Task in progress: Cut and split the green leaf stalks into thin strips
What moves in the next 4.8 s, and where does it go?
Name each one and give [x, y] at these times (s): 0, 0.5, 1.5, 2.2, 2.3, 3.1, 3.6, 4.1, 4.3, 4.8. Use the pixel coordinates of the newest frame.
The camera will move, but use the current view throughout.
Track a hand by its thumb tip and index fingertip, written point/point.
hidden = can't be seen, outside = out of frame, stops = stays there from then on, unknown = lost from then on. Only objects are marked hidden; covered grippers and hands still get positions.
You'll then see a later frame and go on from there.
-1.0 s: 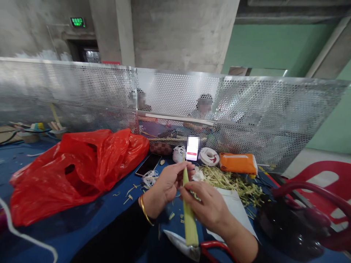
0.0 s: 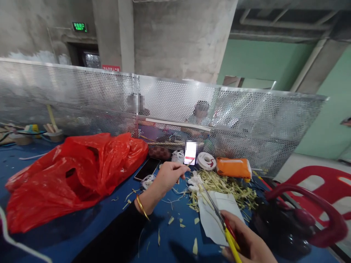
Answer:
wide green leaf stalk: [177, 178] [201, 190] [187, 206] [193, 181] [191, 182] [198, 186] [195, 183] [192, 182] [195, 177] [195, 170]
scissors with red and yellow handles: [224, 226] [230, 225] [198, 259] [201, 257] stops
left hand: [188, 168]/[190, 171] [205, 190]/[205, 199] [187, 166]/[189, 166] [196, 173]/[195, 175] [196, 172]/[194, 174] [201, 183]/[200, 186] [198, 182]/[197, 185] [196, 177]/[195, 179] [202, 185]/[200, 180] [203, 188]/[199, 183]
right hand: [223, 247]/[217, 216] [227, 238]/[224, 213] [204, 249]/[201, 237] [196, 188]/[197, 195] [196, 190]/[196, 195] [194, 195]/[192, 191] [196, 193]/[195, 190] [198, 192]/[196, 191] [200, 186]/[200, 190] [200, 186]/[201, 190]

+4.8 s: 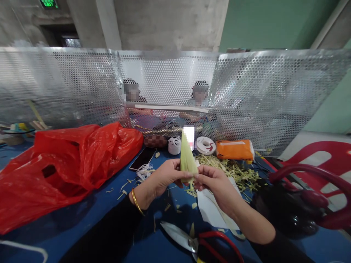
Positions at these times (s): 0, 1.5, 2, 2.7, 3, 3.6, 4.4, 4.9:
wide green leaf stalk: [187, 157] [188, 157] [189, 159] [190, 163] [190, 163] [189, 162] [191, 163] [188, 169]
left hand: [196, 176]/[193, 170] [197, 181]/[195, 176] [198, 182]/[197, 178] [199, 179]/[200, 176] [199, 179]/[200, 175] [197, 177]/[198, 175] [197, 179]/[198, 174] [198, 171]/[197, 171]
right hand: [191, 175]/[194, 178] [192, 174]/[195, 182] [194, 168]/[196, 179] [194, 173]/[192, 177] [194, 171]/[192, 177] [195, 175]/[195, 180] [196, 167]/[194, 177] [190, 174]/[193, 183]

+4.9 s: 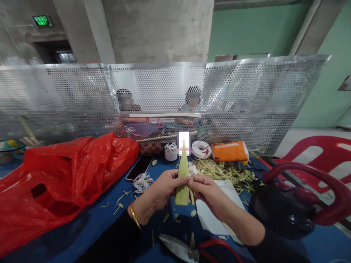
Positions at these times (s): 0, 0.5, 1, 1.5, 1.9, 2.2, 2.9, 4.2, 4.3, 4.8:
wide green leaf stalk: [183, 177] [183, 180] [182, 181] [183, 183] [183, 185] [183, 192] [183, 193] [183, 199] [183, 200] [179, 197]
thin pale green leaf strip: [192, 194] [196, 196] [201, 192] [193, 196] [190, 200] [192, 204] [193, 205] [200, 210] [200, 211] [209, 209]
left hand: [193, 179]/[193, 178] [191, 183]/[196, 187] [189, 185]/[194, 184] [191, 187]/[193, 183] [191, 185]/[194, 184] [192, 179]/[194, 181] stops

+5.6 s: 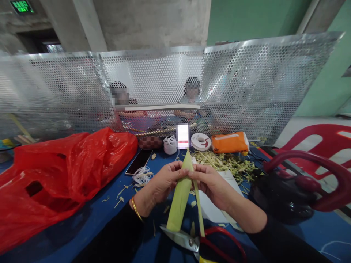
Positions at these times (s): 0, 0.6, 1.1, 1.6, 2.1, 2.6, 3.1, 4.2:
wide green leaf stalk: [182, 193] [181, 194] [178, 194] [181, 196] [180, 195] [177, 196] [181, 193] [172, 189]
thin pale green leaf strip: [199, 204] [198, 206] [202, 207] [193, 203] [201, 201] [196, 206] [199, 203] [212, 185]
left hand: [192, 171]/[189, 171] [192, 174]/[188, 172] [190, 174]/[190, 171] [193, 173]/[193, 172] [190, 174]/[192, 172] [193, 170]/[188, 174] [192, 168]/[191, 175] [177, 159]/[177, 160]
right hand: [187, 174]/[189, 176] [189, 172]/[191, 174] [190, 171]/[189, 174] [187, 172]/[191, 178] [190, 169]/[189, 173] [192, 170]/[188, 172] [190, 169]/[191, 175] [210, 150]/[213, 158]

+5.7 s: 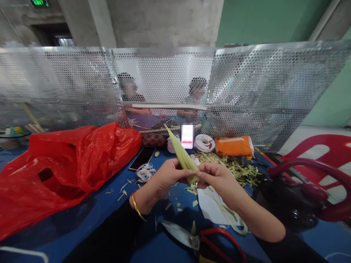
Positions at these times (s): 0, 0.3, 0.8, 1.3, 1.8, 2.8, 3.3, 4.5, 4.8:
wide green leaf stalk: [183, 156] [183, 156] [184, 155] [186, 155] [187, 156] [190, 161] [191, 162] [193, 167] [193, 169]
left hand: [198, 174]/[195, 169] [196, 174]/[194, 168] [199, 179]/[196, 171] [200, 176]/[197, 168] [201, 179]/[197, 171] [202, 185]/[201, 175] [198, 183]/[201, 173] [201, 175]/[200, 179] [201, 175]/[198, 172]

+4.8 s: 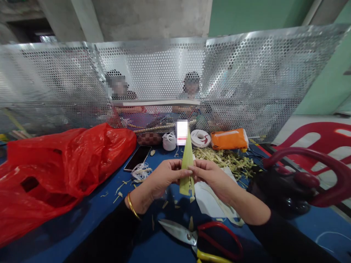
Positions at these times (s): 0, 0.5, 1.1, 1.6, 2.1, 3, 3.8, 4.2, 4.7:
wide green leaf stalk: [187, 167] [187, 167] [186, 170] [188, 183] [183, 184] [179, 188] [171, 187] [173, 185] [180, 178]
longer green leaf strip: hidden [193, 183] [200, 185] [193, 196] [188, 192] [193, 193] [219, 209] [237, 192] [229, 207]
left hand: [195, 173]/[193, 169] [193, 173]/[196, 170] [192, 169]/[194, 169] [195, 169]/[194, 172] [194, 174]/[194, 173] [194, 169]/[191, 172] [187, 163]/[181, 167] [184, 161]/[181, 165] [181, 156]/[175, 158]
right hand: [188, 167]/[189, 174] [192, 164]/[189, 169] [192, 170]/[190, 170] [190, 163]/[195, 172] [193, 160]/[192, 169] [191, 161]/[195, 171] [201, 161]/[209, 169] [216, 151]/[223, 160] [187, 181]/[191, 189]

